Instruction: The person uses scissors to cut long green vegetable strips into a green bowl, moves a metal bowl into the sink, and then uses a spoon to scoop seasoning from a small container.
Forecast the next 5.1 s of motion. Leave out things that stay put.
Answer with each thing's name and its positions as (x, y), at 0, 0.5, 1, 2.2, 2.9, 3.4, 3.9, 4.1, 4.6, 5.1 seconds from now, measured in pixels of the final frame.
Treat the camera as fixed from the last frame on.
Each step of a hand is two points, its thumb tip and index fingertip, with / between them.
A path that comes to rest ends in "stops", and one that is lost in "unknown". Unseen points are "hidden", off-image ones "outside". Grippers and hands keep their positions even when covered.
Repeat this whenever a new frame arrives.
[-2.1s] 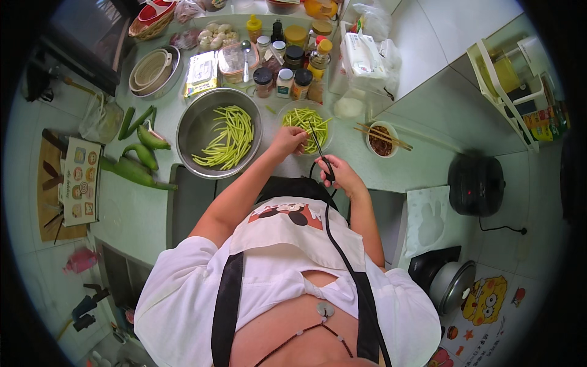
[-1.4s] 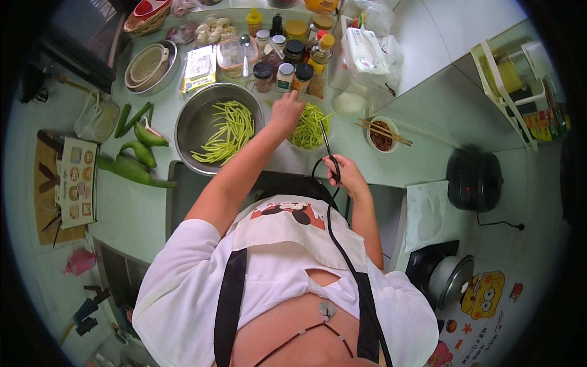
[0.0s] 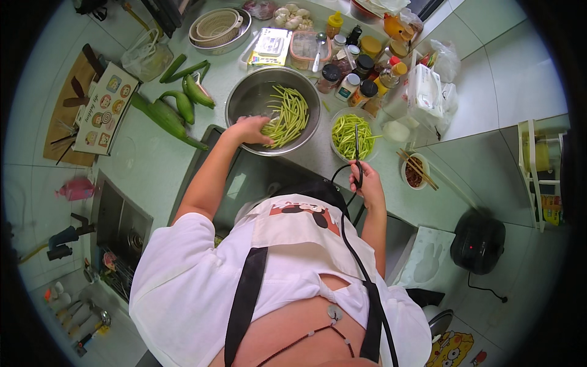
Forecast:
black-handled scissors: (358, 159) (362, 157) (363, 156) (374, 157) (403, 138) (393, 136) (378, 149) (362, 162) (361, 166) (368, 165)
bunch of long green vegetable strips: (270, 131) (275, 113) (262, 100) (292, 94) (356, 132) (358, 130) (345, 115) (345, 113) (343, 118) (348, 115)
left hand: (270, 140)/(267, 123) (272, 124)/(271, 118) (261, 111)/(257, 105) (292, 105)/(295, 104) (351, 133)/(352, 136) (358, 132)/(360, 132) (350, 121)/(349, 120) (348, 119)/(346, 119) (347, 126)/(347, 122) (350, 119)/(350, 116)
right hand: (353, 165)/(351, 164) (357, 164)/(353, 163) (358, 161)/(355, 160) (367, 165)/(367, 158) (387, 137)/(397, 133) (375, 137)/(387, 132) (372, 150)/(373, 145) (359, 166)/(356, 162) (355, 169)/(352, 171) (363, 170)/(359, 169)

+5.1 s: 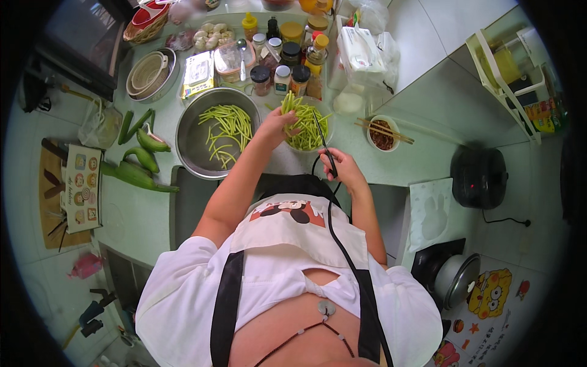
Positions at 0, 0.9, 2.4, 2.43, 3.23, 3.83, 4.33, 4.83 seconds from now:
left hand: (293, 111)/(294, 108) (293, 118)/(295, 115) (302, 116)/(302, 111) (303, 116)/(302, 111) (302, 119)/(301, 115) (298, 118)/(299, 115) (302, 120)/(301, 115) (303, 120)/(304, 118)

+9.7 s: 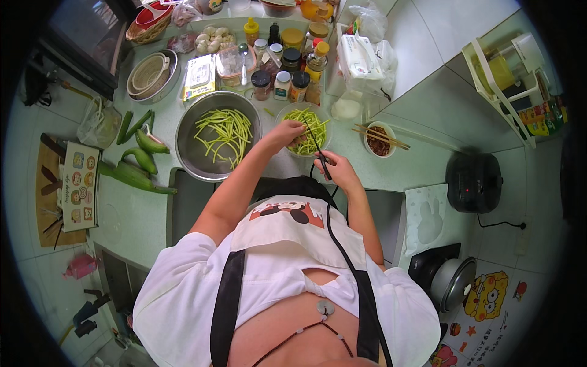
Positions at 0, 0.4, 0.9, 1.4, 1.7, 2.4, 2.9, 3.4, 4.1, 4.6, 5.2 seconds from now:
black-handled scissors: (320, 152) (328, 151) (332, 151) (331, 153) (330, 153) (330, 156) (327, 156) (322, 153) (318, 147) (310, 155) (303, 147)
left hand: (306, 126)/(307, 131) (297, 129)/(302, 121) (299, 133)/(300, 105) (287, 132)/(297, 112) (292, 132)/(296, 125) (294, 132)/(293, 127) (301, 123)/(297, 122) (306, 131)/(301, 129) (238, 114)/(243, 105) (242, 154)/(232, 137) (239, 148)/(235, 142)
right hand: (316, 162)/(316, 157) (323, 158)/(322, 155) (326, 159)/(325, 154) (326, 161)/(326, 156) (324, 162)/(326, 157) (324, 165)/(325, 159) (321, 165)/(322, 161) (316, 160)/(316, 159) (310, 156)/(313, 153) (302, 165)/(304, 162) (295, 155)/(298, 152)

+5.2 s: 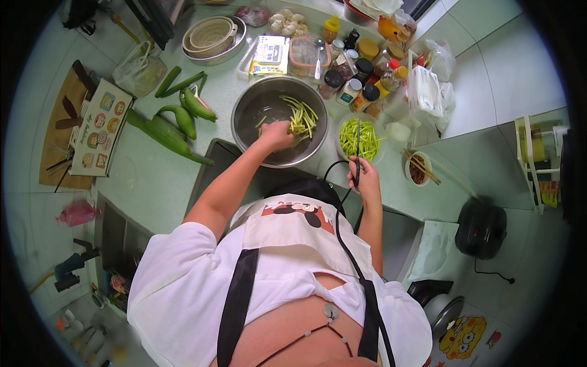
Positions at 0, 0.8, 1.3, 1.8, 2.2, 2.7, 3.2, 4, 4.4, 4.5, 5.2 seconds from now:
black-handled scissors: (358, 157) (364, 154) (366, 155) (360, 165) (377, 165) (376, 161) (372, 161) stops
bunch of long green vegetable strips: (295, 128) (280, 114) (275, 107) (313, 106) (358, 129) (355, 134) (351, 128) (353, 131) (357, 137) (358, 137) (353, 130)
left hand: (290, 138)/(287, 131) (279, 122)/(274, 114) (272, 104)/(269, 111) (310, 103)/(313, 110) (356, 125)/(357, 133) (352, 129)/(353, 135) (346, 124)/(349, 129) (349, 126)/(350, 133) (355, 129)/(356, 139) (356, 129)/(357, 139) (355, 126)/(355, 133)
right hand: (350, 162)/(350, 160) (357, 161)/(357, 158) (360, 163)/(358, 159) (359, 173)/(353, 170) (376, 169)/(368, 168) (375, 165)/(368, 166) (374, 165)/(364, 166) (372, 170)/(364, 169) (375, 167)/(365, 167) (374, 167)/(364, 167) (367, 167)/(362, 170)

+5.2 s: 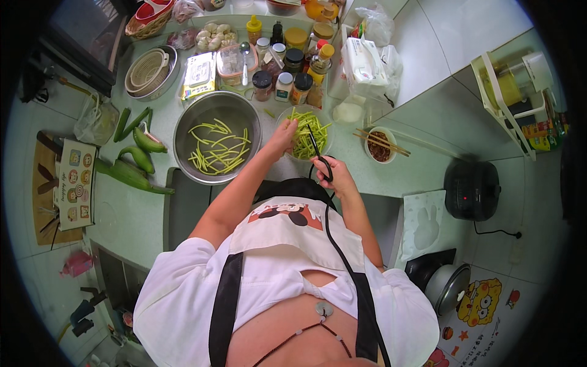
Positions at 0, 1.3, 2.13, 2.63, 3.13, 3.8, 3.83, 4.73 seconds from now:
left hand: (296, 120)/(299, 127) (305, 133)/(302, 133) (292, 132)/(289, 128) (292, 137)/(290, 130) (291, 136)/(292, 128) (299, 133)/(300, 129) stops

